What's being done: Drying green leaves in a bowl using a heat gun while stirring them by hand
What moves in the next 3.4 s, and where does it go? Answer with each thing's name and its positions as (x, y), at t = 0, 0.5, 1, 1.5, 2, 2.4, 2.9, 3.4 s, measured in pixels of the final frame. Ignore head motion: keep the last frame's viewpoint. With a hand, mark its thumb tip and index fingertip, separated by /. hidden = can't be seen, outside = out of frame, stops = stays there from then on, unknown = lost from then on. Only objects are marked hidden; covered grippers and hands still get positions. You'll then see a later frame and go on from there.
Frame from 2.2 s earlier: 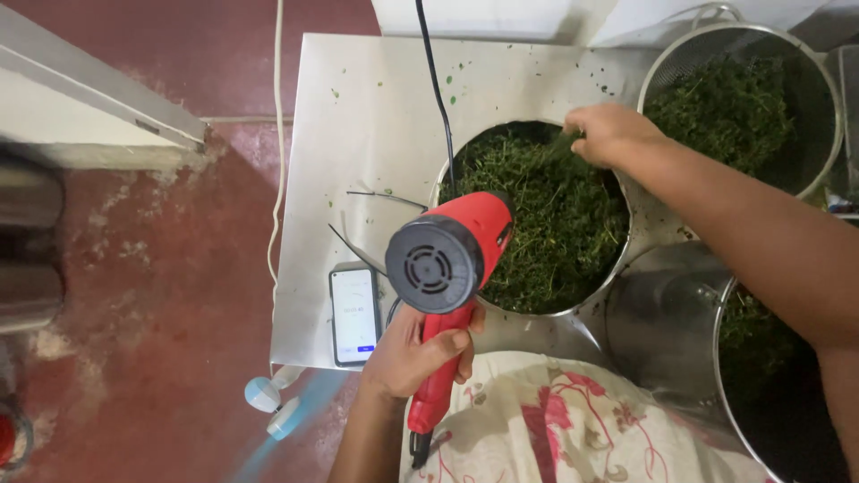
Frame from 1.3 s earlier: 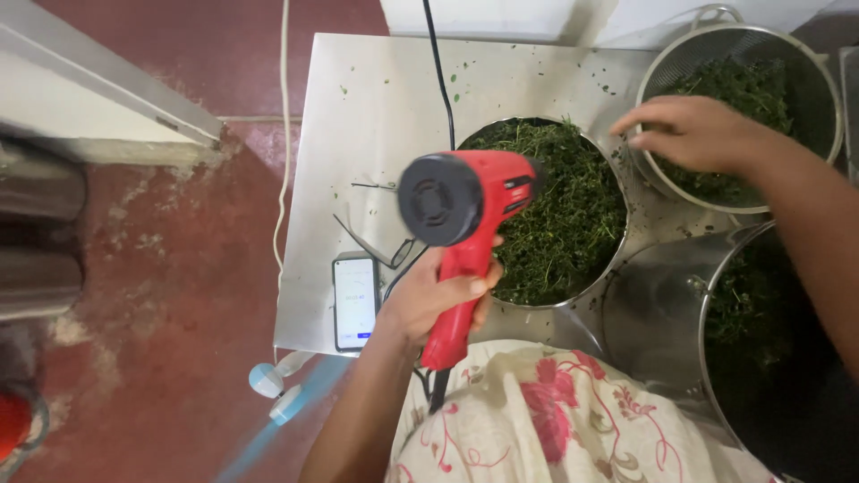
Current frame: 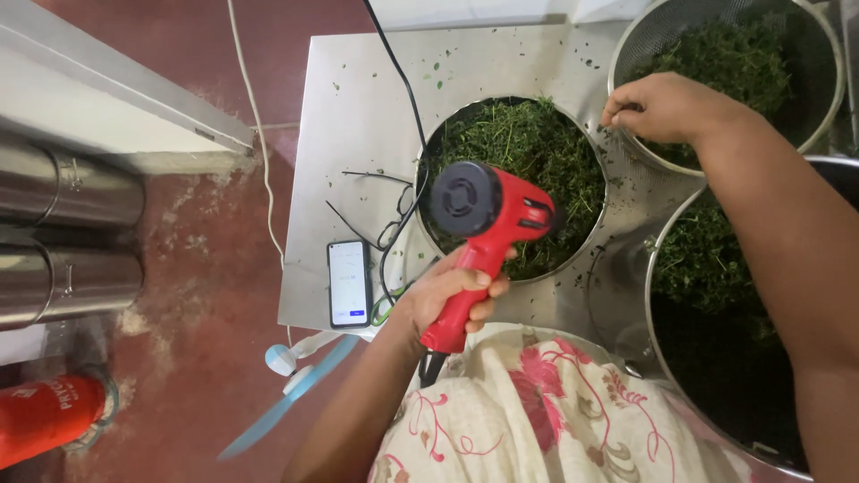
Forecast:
red and black heat gun: (491, 217) (406, 166) (473, 194) (400, 248) (395, 255) (397, 254) (401, 255) (422, 259)
bunch of green leaves: (530, 168) (530, 168) (530, 168) (530, 168) (501, 194) (500, 191) (503, 186) (495, 185)
left hand: (485, 284)/(509, 255) (431, 218)/(442, 188) (467, 268)/(491, 236) (416, 324)/(419, 322) (409, 321)/(411, 318) (409, 322)/(409, 319) (407, 322)/(408, 321) (416, 333)/(418, 333)
right hand: (615, 119)/(602, 122) (617, 120)/(605, 126) (619, 122)/(607, 134) (534, 183)/(528, 135) (547, 154)/(533, 149) (544, 178)/(520, 166) (542, 213)/(520, 203) (566, 158)/(554, 158)

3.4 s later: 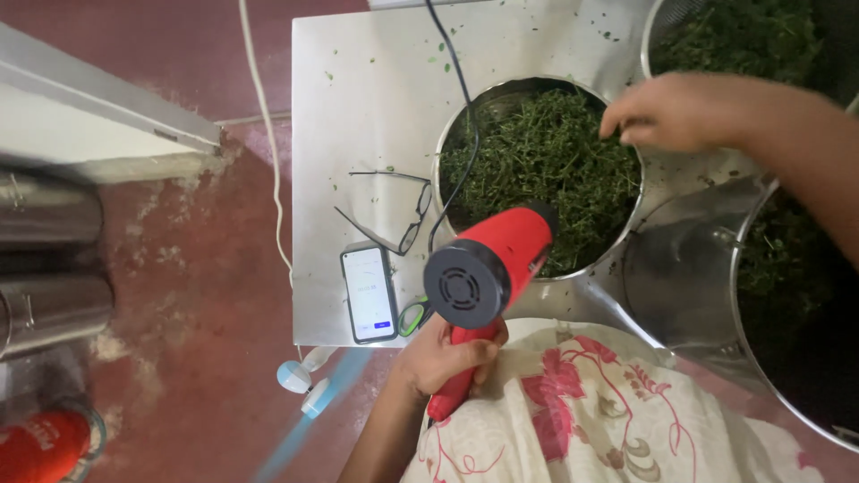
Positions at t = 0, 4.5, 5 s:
red and black heat gun: (489, 268) (491, 177) (572, 131)
left hand: (496, 353)/(494, 351) (506, 246)/(506, 211) (584, 216)/(578, 176)

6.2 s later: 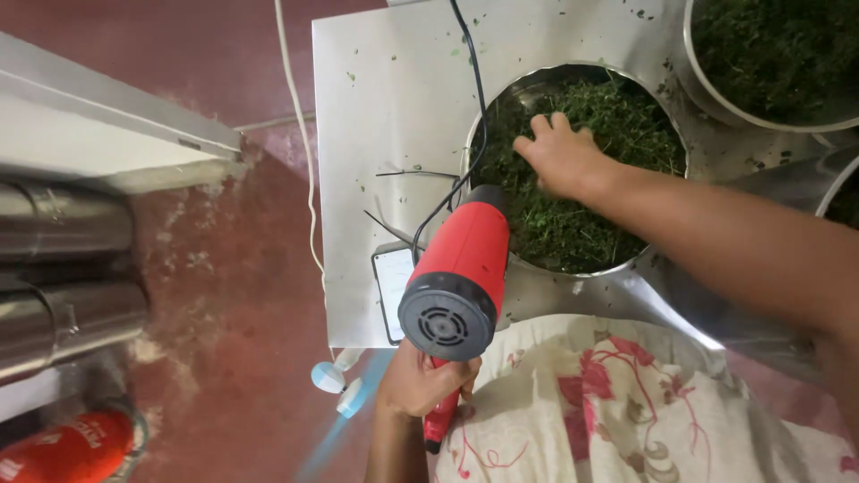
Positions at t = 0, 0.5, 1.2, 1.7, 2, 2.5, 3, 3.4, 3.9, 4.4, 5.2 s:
red and black heat gun: (460, 279) (468, 280) (482, 278) (490, 276) (491, 275) (494, 273) (498, 278) (493, 277) (490, 276) (494, 271) (560, 194)
bunch of green leaves: (588, 174) (578, 172) (587, 167) (573, 168) (572, 164) (575, 169) (585, 170) (566, 168) (618, 139) (599, 157) (623, 141)
left hand: (474, 364)/(468, 368) (476, 361)/(470, 368) (490, 355)/(479, 365) (493, 357)/(482, 362) (496, 357)/(482, 367) (492, 357)/(483, 360) (494, 363)/(493, 364) (498, 357)/(484, 370) (486, 368)/(486, 373) (498, 357)/(489, 368) (560, 287)/(561, 284)
right hand: (544, 177)/(526, 151) (585, 99)/(570, 70) (573, 110)/(571, 79) (565, 164)/(579, 114) (547, 124)/(550, 118) (581, 160)/(578, 153) (611, 94)/(602, 73) (582, 161)/(577, 138) (678, 90)/(668, 73) (656, 89)/(668, 46) (742, 50)/(754, 68)

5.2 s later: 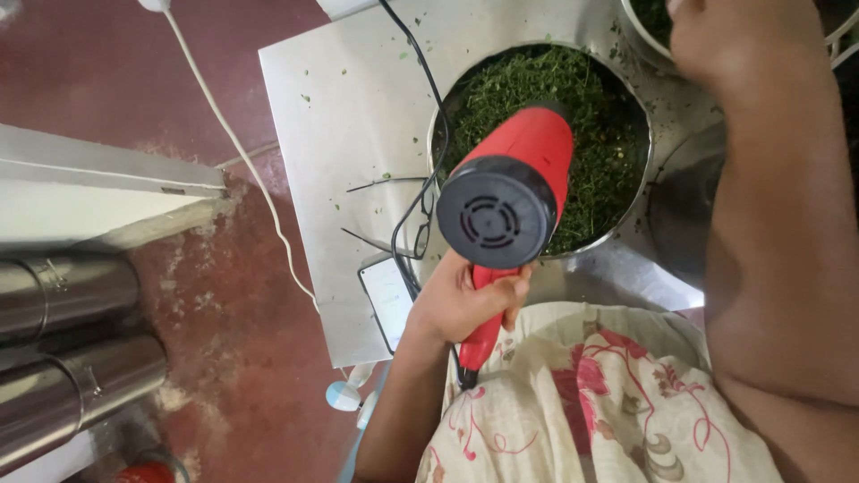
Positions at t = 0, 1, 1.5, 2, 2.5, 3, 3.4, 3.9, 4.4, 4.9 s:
red and black heat gun: (507, 190) (439, 257) (455, 276) (445, 275) (447, 274) (450, 272) (460, 255) (461, 271) (459, 272) (442, 282)
bunch of green leaves: (557, 127) (552, 142) (542, 156) (544, 142) (542, 151) (549, 137) (554, 127) (540, 135) (539, 138) (535, 147)
left hand: (524, 284)/(525, 280) (465, 345)/(458, 353) (463, 359)/(460, 360) (461, 358)/(461, 357) (461, 359)/(455, 370) (462, 358)/(462, 360) (480, 346)/(476, 350) (465, 354)/(455, 369) (458, 358)/(451, 368) (447, 366)/(437, 382)
right hand: (669, 8)/(688, 23) (605, 52)/(603, 45) (524, 163)/(508, 128) (564, 98)/(562, 55) (582, 143)/(574, 122) (592, 96)/(574, 80) (626, 59)/(614, 58) (567, 163)/(559, 146) (609, 119)/(592, 102) (592, 166)/(585, 166)

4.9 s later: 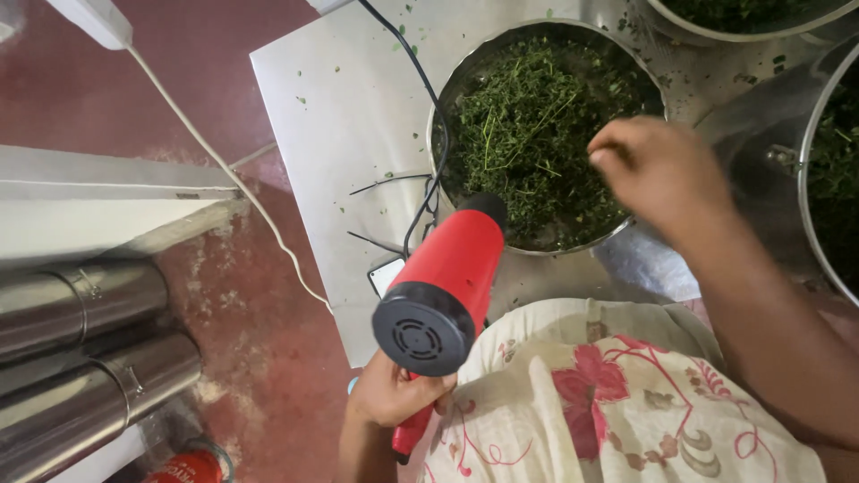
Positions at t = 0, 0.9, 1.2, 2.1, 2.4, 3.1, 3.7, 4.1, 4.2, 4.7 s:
red and black heat gun: (444, 287) (461, 280) (464, 278) (440, 288) (441, 287) (437, 292) (424, 277) (417, 286) stops
bunch of green leaves: (530, 134) (530, 134) (530, 134) (540, 129) (537, 129) (538, 115) (534, 128) (534, 128) (534, 128) (535, 116)
left hand: (454, 372)/(444, 389) (466, 373)/(459, 379) (468, 370)/(459, 386) (453, 377)/(449, 386) (455, 374)/(460, 369) (456, 383)/(456, 386) (447, 369)/(458, 379) (441, 372)/(441, 398) (441, 374)/(441, 399) (442, 382)/(445, 386)
right hand: (596, 156)/(588, 156) (684, 300)/(649, 266) (649, 270)/(635, 258) (587, 152)/(580, 126) (546, 198)/(528, 132) (564, 78)/(564, 13) (589, 142)/(580, 140) (562, 153)/(548, 161) (547, 140)/(524, 129) (576, 106)/(562, 68)

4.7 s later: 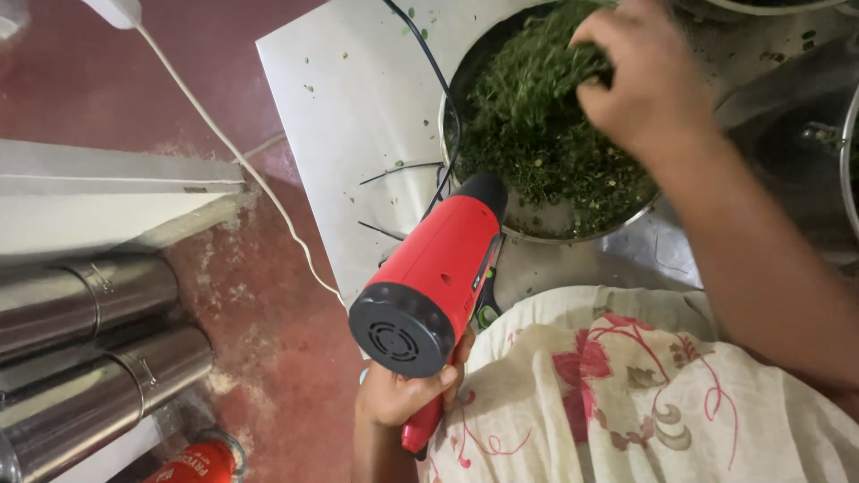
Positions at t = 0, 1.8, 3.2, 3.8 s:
red and black heat gun: (431, 280) (427, 264) (442, 266) (469, 281)
left hand: (457, 372)/(459, 376) (457, 354)/(461, 342) (459, 357)/(460, 371) (479, 364)/(476, 379)
right hand: (590, 89)/(577, 49) (571, 13)/(675, 23) (570, 158)/(594, 90) (578, 219)/(556, 203)

